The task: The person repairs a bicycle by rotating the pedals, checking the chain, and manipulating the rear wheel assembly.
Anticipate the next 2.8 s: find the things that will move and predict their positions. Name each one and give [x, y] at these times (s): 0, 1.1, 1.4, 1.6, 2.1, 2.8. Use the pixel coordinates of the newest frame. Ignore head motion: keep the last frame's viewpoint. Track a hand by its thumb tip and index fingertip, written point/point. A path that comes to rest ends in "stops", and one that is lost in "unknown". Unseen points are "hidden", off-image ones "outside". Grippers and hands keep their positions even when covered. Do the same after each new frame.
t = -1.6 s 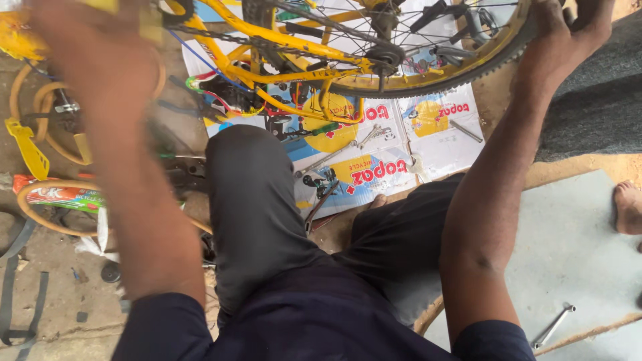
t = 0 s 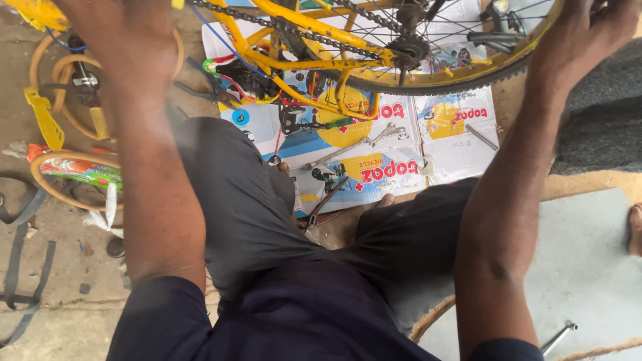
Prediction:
yellow bicycle's rear wheel: [409, 42] [403, 50] [392, 53] [385, 63] [393, 58] [408, 47]
yellow bicycle pedal and crank: hidden [75, 11] [97, 23] [77, 29] [102, 55] [128, 81]
left hand: outside [327, 69]/[319, 75] [148, 53]/[109, 34] outside/[77, 21] [78, 41]/[55, 26] [142, 82]/[126, 65]
right hand: outside [576, 13]/outside [608, 19]/[604, 20] [575, 45]/[575, 45] [611, 40]/[600, 30] outside/[620, 32]

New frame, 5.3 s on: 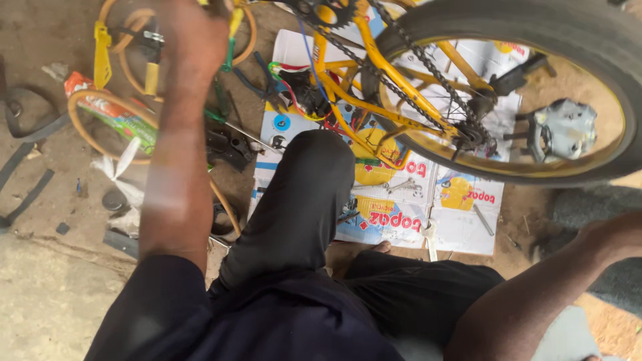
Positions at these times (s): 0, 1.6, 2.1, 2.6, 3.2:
yellow bicycle's rear wheel: [480, 110] hidden [499, 121] [504, 118] [511, 115]
yellow bicycle pedal and crank: [229, 18] hidden [348, 89] [359, 91] [375, 95]
right hand: outside/[641, 209] outside outside outside outside

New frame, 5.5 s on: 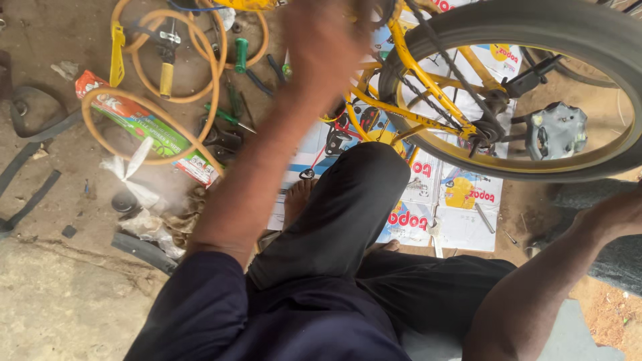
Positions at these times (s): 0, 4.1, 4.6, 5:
yellow bicycle's rear wheel: hidden hidden [479, 114] [483, 92]

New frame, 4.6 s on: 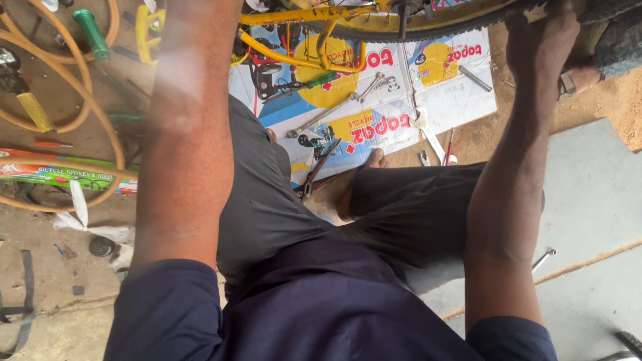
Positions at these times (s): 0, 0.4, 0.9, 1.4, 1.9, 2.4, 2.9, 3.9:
yellow bicycle's rear wheel: [421, 14] outside stops
long steel spanner: [323, 114] [323, 114] [328, 125] [307, 145] [379, 114] [393, 62] outside [447, 42]
right hand: [511, 21]/[519, 20] [332, 134]/[327, 120] [320, 139]/[316, 129] [364, 118]/[367, 104] [432, 100]/[435, 91] [407, 76]/[413, 75] [404, 67]/[405, 58] [465, 88]/[462, 111]

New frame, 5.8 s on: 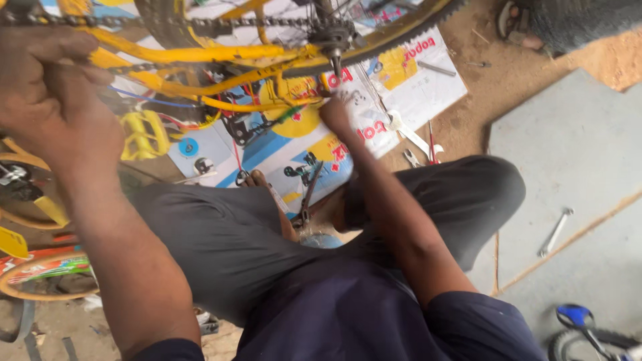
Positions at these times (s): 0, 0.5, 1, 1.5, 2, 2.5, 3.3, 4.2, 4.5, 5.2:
Y-shaped socket wrench: [194, 245] [194, 245] [194, 245] [194, 245] [194, 245] [194, 245] [289, 195] [205, 228] [191, 246] [186, 253]
dirty brown rag: [193, 223] [193, 223] [193, 223] [193, 223] [193, 223] [193, 223] [193, 223] [124, 228] [121, 227] [108, 221]
right hand: [318, 102]/[319, 89] outside [358, 7]/outside [346, 50]/[346, 41] [326, 147]/[322, 140] [350, 87]/[352, 90] [321, 93]/[307, 87] [309, 104]/[310, 95] [323, 109]/[326, 104] [385, 79]/[392, 71]

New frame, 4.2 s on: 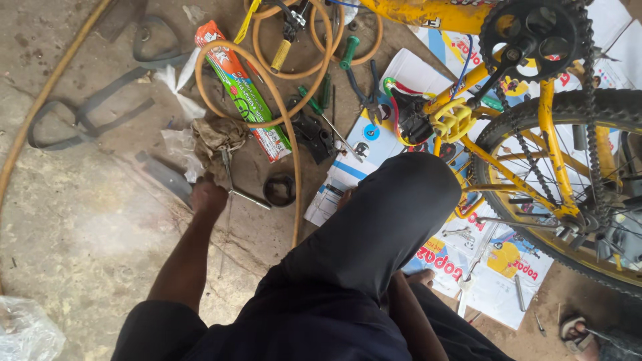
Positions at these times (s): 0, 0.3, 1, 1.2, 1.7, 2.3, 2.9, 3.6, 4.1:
small steel spanner: [456, 233] [456, 233] [456, 233] [457, 208] [472, 231] outside [626, 227] outside outside
Y-shaped socket wrench: [233, 191] [216, 195] [292, 212] [292, 212] hidden hidden hidden hidden hidden
dirty brown rag: [218, 138] [246, 144] [348, 163] [348, 163] [348, 163] [348, 163] [348, 163] [348, 163] hidden
left hand: [220, 188]/[214, 175] [225, 186]/[221, 179] [210, 135]/[205, 138] [341, 131]/[340, 121] [478, 195]/[488, 189] [471, 199]/[489, 185] [473, 198]/[477, 191] [460, 194]/[467, 179] [464, 195]/[464, 185]
right hand: [362, 187]/[365, 183] [362, 197]/[364, 197] [406, 219]/[412, 219] [408, 212]/[417, 213] [429, 240]/[429, 244] [517, 258]/[520, 242] [465, 238]/[471, 232] [516, 253]/[519, 241] [521, 268]/[525, 259]

